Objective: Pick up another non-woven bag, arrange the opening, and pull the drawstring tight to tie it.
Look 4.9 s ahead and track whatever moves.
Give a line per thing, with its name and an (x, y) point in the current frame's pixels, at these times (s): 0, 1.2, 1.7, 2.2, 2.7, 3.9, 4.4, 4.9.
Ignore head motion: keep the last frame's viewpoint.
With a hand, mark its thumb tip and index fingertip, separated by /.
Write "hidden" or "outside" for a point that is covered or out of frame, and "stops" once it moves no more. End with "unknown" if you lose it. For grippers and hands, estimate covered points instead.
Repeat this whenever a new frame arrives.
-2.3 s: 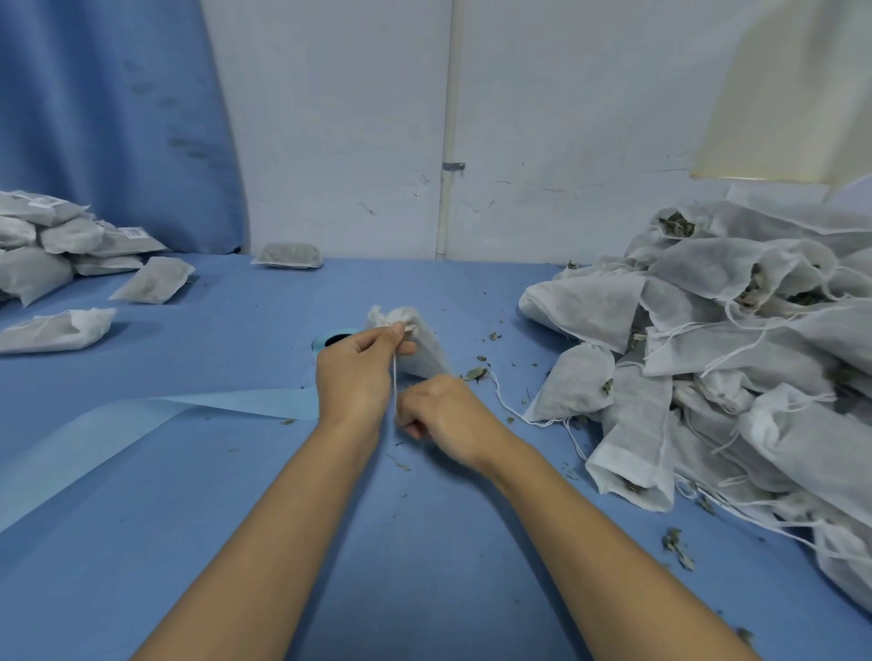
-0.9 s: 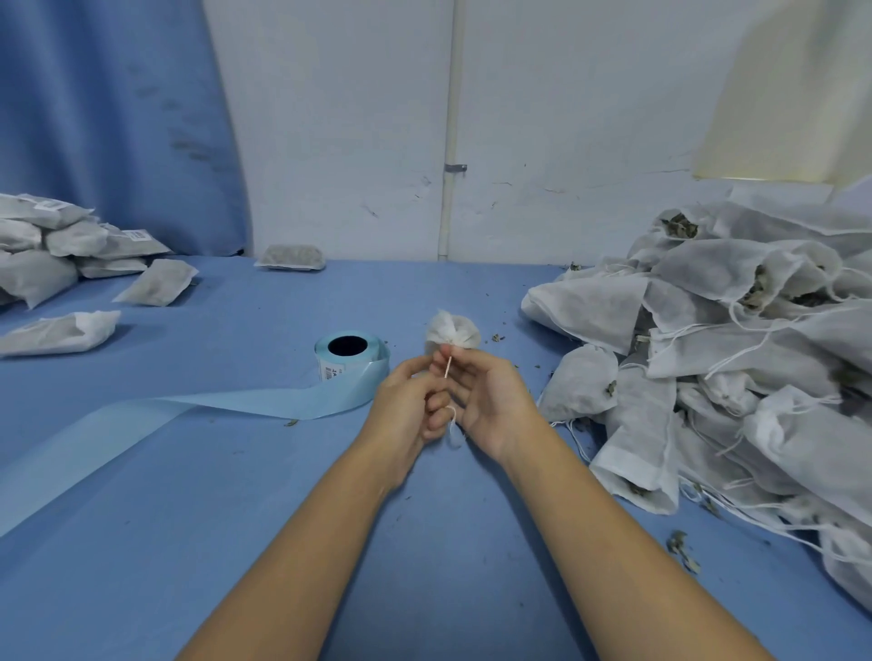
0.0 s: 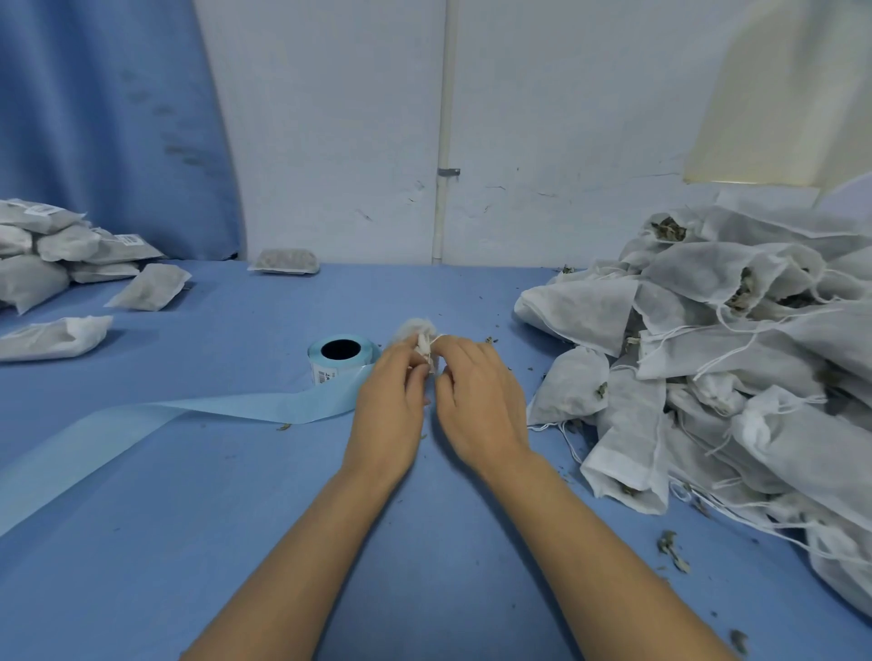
white non-woven drawstring bag: (417, 338) (426, 348) (428, 349) (425, 351) (423, 361) (378, 348) stops
left hand: (417, 364)/(428, 363) (396, 348)/(408, 357) (398, 355)/(415, 362) (386, 357)/(400, 359) (397, 360)/(412, 364) (346, 328)/(350, 301) (317, 336)/(326, 323) (394, 333)/(384, 331)
right hand: (446, 366)/(433, 357) (439, 387)/(401, 377) (451, 385)/(410, 371) (450, 388)/(403, 375) (443, 347)/(427, 333) (415, 357)/(415, 362) (395, 368)/(392, 372) (401, 359)/(395, 363)

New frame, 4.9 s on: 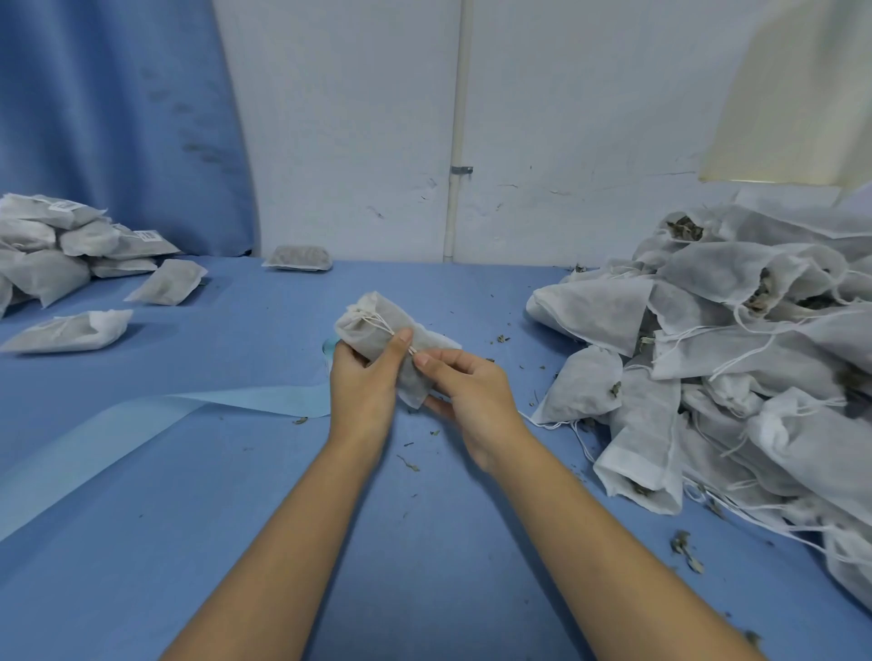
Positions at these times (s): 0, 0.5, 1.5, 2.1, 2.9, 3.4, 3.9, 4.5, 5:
white non-woven drawstring bag: (395, 346) (393, 351) (384, 405) (358, 391) (372, 391) (386, 403) (383, 400) (376, 380) (380, 368)
blue label roll with trailing backing strip: (353, 352) (353, 352) (353, 352) (387, 345) (415, 355) stops
white barcode label: hidden hidden hidden hidden (426, 375) (450, 379) (432, 389) (430, 367) (398, 397)
left hand: (408, 330)/(398, 328) (398, 341)/(390, 331) (379, 390)/(369, 402) (335, 373)/(340, 389) (358, 378)/(369, 381) (378, 391)/(377, 397) (374, 387)/(380, 386) (366, 364)/(373, 344) (390, 369)/(390, 347)
right hand: (415, 355)/(409, 360) (414, 366)/(442, 338) (424, 385)/(408, 359) (384, 357)/(397, 341) (408, 381)/(416, 368) (425, 378)/(439, 374) (424, 395)/(442, 363) (434, 367)/(440, 361) (398, 384)/(405, 347)

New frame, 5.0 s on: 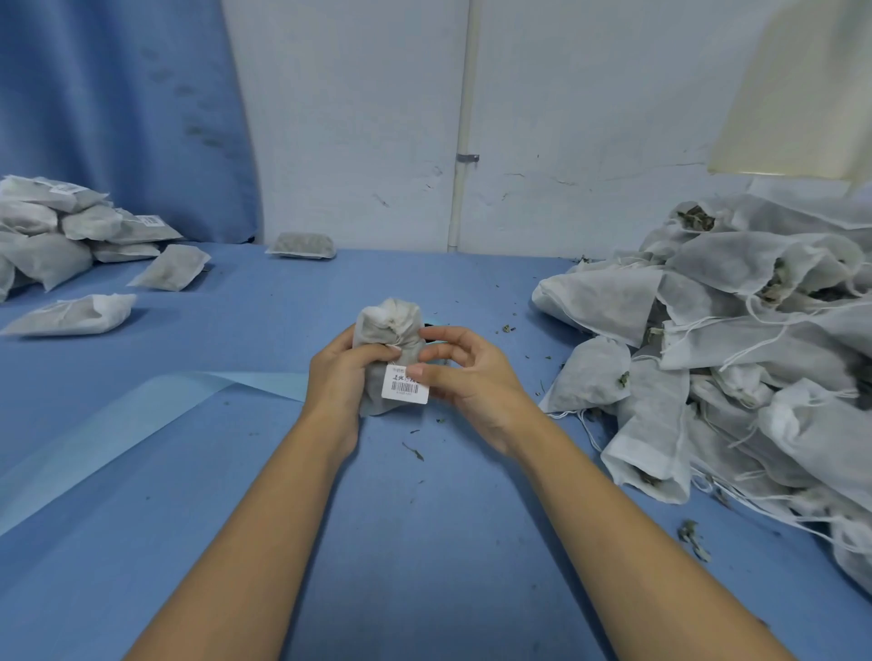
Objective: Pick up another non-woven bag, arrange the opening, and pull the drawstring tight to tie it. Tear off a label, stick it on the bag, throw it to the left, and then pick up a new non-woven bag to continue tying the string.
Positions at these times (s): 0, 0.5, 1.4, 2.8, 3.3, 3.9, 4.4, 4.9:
white non-woven drawstring bag: (387, 354) (405, 355) (428, 327) (178, 281) stops
white non-woven drawstring bag: (590, 376) (590, 376) (590, 376) (590, 376) (590, 376) (464, 320) (511, 310) (486, 331)
white barcode label: (405, 384) (412, 386) (433, 345) (158, 276) stops
left hand: (398, 355)/(398, 334) (410, 363)/(417, 333) (423, 312)/(429, 352) (483, 347)/(504, 339) unknown
right hand: (406, 370)/(413, 333) (404, 375)/(431, 323) (427, 324)/(429, 334) (474, 361)/(464, 349) unknown

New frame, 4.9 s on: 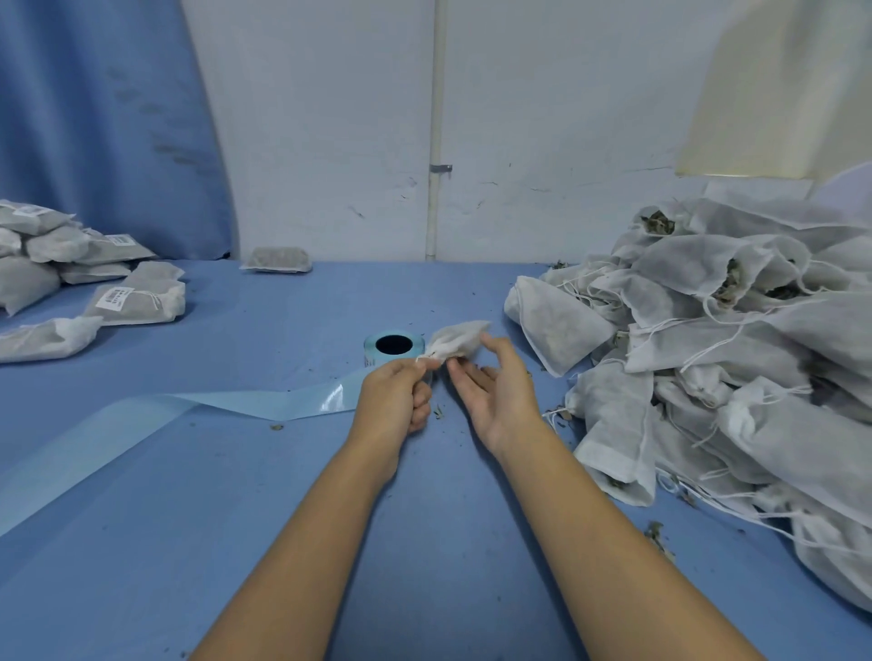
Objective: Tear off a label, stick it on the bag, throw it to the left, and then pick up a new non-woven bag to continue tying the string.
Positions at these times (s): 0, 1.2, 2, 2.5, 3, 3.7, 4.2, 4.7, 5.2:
white non-woven drawstring bag: (456, 341) (470, 333) (462, 330) (457, 370) (463, 363) (445, 376) (446, 377) (418, 342) (400, 337)
left hand: (420, 366)/(443, 368) (421, 366)/(427, 373) (448, 352)/(462, 334) (419, 343)/(428, 354) (412, 341)/(424, 348) (404, 356)/(422, 361) (405, 396)/(426, 371) (381, 321)/(378, 312) (358, 309)/(369, 313)
right hand: (474, 338)/(465, 347) (468, 343)/(451, 341) (474, 366)/(463, 340) (472, 361)/(440, 355) (446, 367)/(411, 355) (461, 354)/(442, 332) (461, 334)/(461, 317) (448, 327)/(450, 292) (430, 336)/(431, 339)

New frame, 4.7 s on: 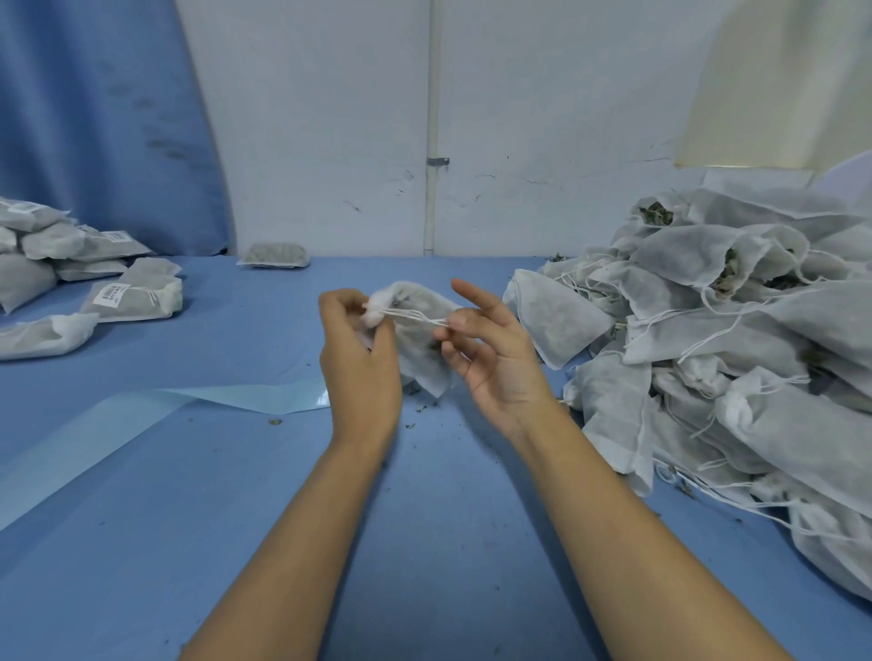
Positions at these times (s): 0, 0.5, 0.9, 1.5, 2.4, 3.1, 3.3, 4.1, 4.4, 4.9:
white non-woven drawstring bag: (414, 335) (397, 330) (398, 338) (388, 340) (390, 393) (388, 395) (387, 396) (383, 391) (370, 364) (364, 358)
white barcode label: hidden hidden hidden hidden hidden hidden hidden (425, 332) (409, 348) (383, 373)
left hand: (378, 314)/(374, 305) (354, 302)/(366, 307) (382, 318)/(367, 311) (397, 326)/(366, 322) (381, 365)/(380, 375) (373, 367)/(380, 362) (373, 370)/(382, 367) (373, 369)/(377, 358) (368, 356)/(355, 333) (372, 354)/(365, 335)
right hand: (444, 320)/(446, 284) (427, 329)/(428, 332) (420, 335)/(420, 337) (405, 342)/(407, 344) (424, 366)/(433, 338) (408, 364)/(420, 357) (402, 362)/(419, 339) (426, 334)/(429, 340) (413, 338)/(400, 310) (382, 362)/(402, 316)

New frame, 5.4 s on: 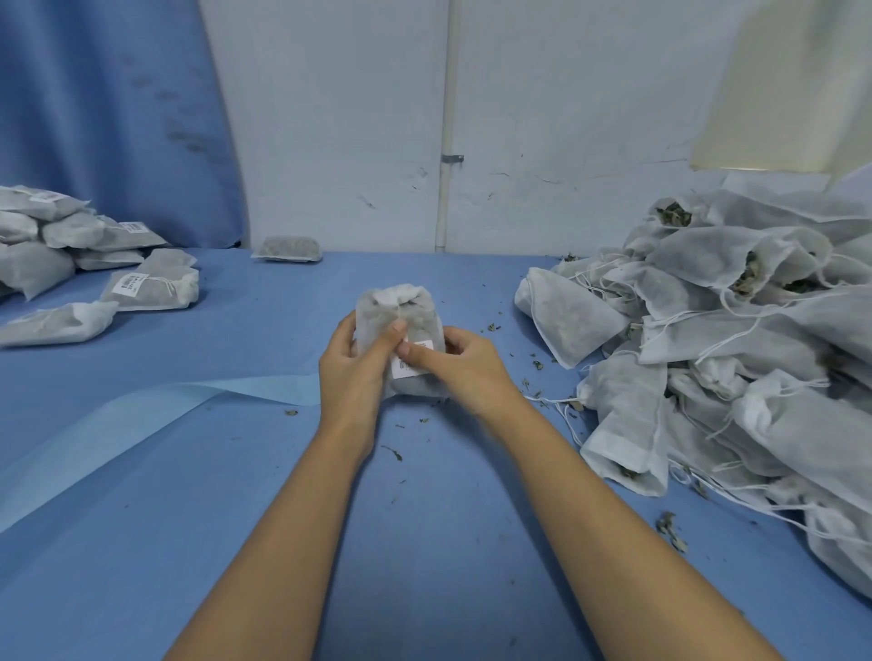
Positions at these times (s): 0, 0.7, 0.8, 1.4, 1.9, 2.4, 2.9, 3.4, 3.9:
white non-woven drawstring bag: (403, 341) (415, 327) (412, 327) hidden hidden hidden hidden hidden hidden
white non-woven drawstring bag: (570, 315) (570, 315) (570, 315) (570, 315) (564, 308) (470, 332) (462, 333) (458, 342) (472, 336)
white barcode label: (413, 360) (422, 334) (422, 334) hidden hidden hidden hidden hidden hidden
left hand: (402, 321)/(394, 308) (407, 320)/(419, 333) (407, 322)/(416, 350) (417, 316)/(411, 301) (421, 339)/(437, 329) (423, 335)/(419, 318) (456, 343)/(460, 351) (451, 352)/(450, 369) (454, 362)/(467, 362)
right hand: (394, 345)/(406, 343) (431, 316)/(417, 337) (436, 315)/(413, 338) (510, 338)/(537, 313) (546, 342)/(554, 317) (515, 340)/(496, 336) (457, 327)/(451, 378) (469, 334)/(457, 373) (472, 340)/(454, 359)

